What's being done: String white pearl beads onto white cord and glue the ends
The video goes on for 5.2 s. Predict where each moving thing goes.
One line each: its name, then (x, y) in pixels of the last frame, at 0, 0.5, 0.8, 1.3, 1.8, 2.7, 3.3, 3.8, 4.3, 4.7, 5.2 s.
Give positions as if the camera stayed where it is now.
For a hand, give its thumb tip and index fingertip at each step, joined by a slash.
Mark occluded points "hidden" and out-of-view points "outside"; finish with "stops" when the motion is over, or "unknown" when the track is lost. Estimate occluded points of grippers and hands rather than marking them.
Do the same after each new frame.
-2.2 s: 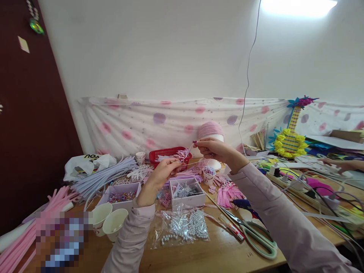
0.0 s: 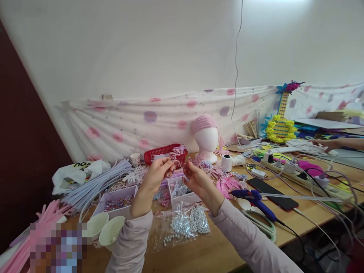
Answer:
thin white cord: (178, 165) (160, 173) (160, 160) (175, 161) (176, 165) (177, 164) (178, 165) (178, 166) (176, 162) (169, 156) (160, 152)
left hand: (180, 160)/(173, 166) (157, 145)/(150, 160) (165, 153)/(161, 159) (179, 158)/(177, 162) (180, 158)/(179, 163) (178, 158)/(176, 163) (183, 161)/(180, 164) (182, 165)/(180, 165) (177, 156)/(173, 159) (153, 148)/(153, 152) (135, 145)/(135, 150)
right hand: (185, 160)/(182, 161) (197, 163)/(193, 172) unknown

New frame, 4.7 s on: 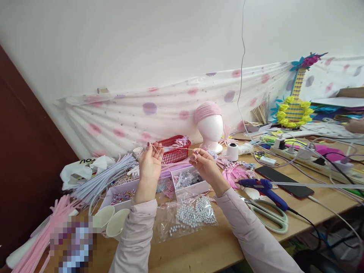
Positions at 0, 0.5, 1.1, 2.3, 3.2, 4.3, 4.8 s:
thin white cord: (171, 149) (160, 145) (161, 148) (160, 157) (181, 137) (189, 143) (189, 140)
left hand: (153, 141)/(153, 145) (133, 138)/(133, 145) (129, 137)/(128, 148) (128, 141)/(124, 141) (178, 151)/(175, 149) (172, 147)/(168, 152) (162, 149)/(162, 151)
right hand: (194, 150)/(191, 152) (212, 143)/(207, 141) (220, 144)/(217, 142) (214, 145)/(211, 144) (189, 121)/(193, 134) (220, 123)/(227, 128) (231, 117)/(227, 119)

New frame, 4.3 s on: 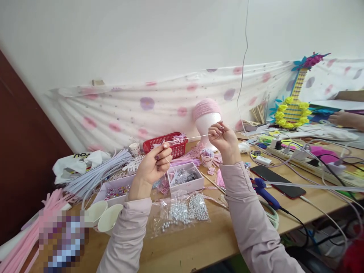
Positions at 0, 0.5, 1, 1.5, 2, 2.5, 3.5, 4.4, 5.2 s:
thin white cord: (185, 140) (185, 137) (184, 146) (180, 143) (159, 143) (161, 151) (189, 157) (168, 229) (164, 230)
left hand: (167, 143)/(163, 148) (157, 145)/(156, 147) (158, 145)/(157, 147) (155, 142)/(155, 143) (160, 141)/(161, 139) (139, 141)/(137, 141) (149, 149)/(149, 152) (197, 199)/(200, 195) (201, 212)/(202, 220)
right hand: (218, 120)/(225, 125) (229, 115)/(225, 117) (218, 118)/(214, 120) (196, 129)/(199, 132) (161, 151)/(160, 152) (180, 158)/(183, 164) (235, 158)/(232, 165) (201, 202)/(205, 213) (205, 213)/(207, 223)

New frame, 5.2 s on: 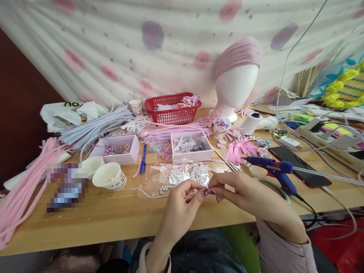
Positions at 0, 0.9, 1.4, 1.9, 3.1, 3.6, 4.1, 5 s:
thin white cord: (162, 196) (163, 201) (163, 200) (206, 184) (193, 164) (155, 174) (195, 199) (209, 205)
left hand: (208, 188)/(206, 194) (203, 192)/(201, 196) (204, 194)/(201, 202) (188, 194)/(185, 197) (132, 195)/(129, 199) unknown
right hand: (212, 189)/(211, 198) (208, 194)/(204, 193) (208, 194)/(207, 197) (233, 167)/(230, 177) (270, 125)/(263, 140) (253, 130)/(249, 141) (209, 171)/(209, 176) (201, 180)/(201, 185)

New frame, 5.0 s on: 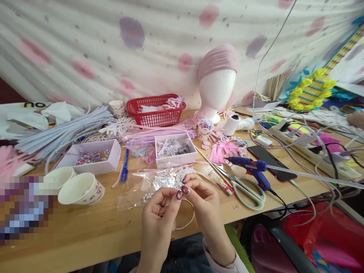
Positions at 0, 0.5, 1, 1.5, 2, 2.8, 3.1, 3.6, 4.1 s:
thin white cord: (191, 212) (191, 207) (191, 208) (187, 206) (183, 207) (178, 201) stops
blue hot glue gun: (254, 167) (254, 167) (254, 167) (254, 167) (254, 167) (291, 195) (255, 201) (237, 202) (233, 201)
left hand: (184, 189)/(180, 200) (189, 186)/(185, 192) (193, 188)/(190, 196) (189, 194)/(192, 198) (189, 199)/(192, 206) (197, 199)/(201, 200) (196, 200)/(200, 204) stops
right hand: (182, 187)/(183, 191) (194, 182)/(194, 186) (193, 190)/(192, 191) (195, 188)/(194, 197) (248, 186)/(253, 200) (277, 190)/(273, 193) (247, 210)/(258, 217) (226, 213)/(237, 215) (224, 212)/(241, 217)

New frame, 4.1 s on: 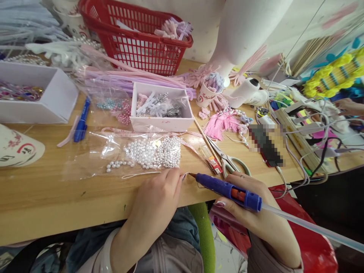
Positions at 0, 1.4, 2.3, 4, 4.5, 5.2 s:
thin white cord: (152, 174) (153, 174) (174, 190) (151, 185) (131, 190) (136, 189)
blue hot glue gun: (234, 194) (277, 161) (267, 157) stops
left hand: (177, 177)/(180, 181) (178, 175)/(183, 180) (180, 170)/(171, 174) (127, 159)/(128, 161) (78, 144)/(80, 146) (114, 156)/(118, 157)
right hand: (211, 197)/(227, 200) (256, 156)/(255, 160) unknown

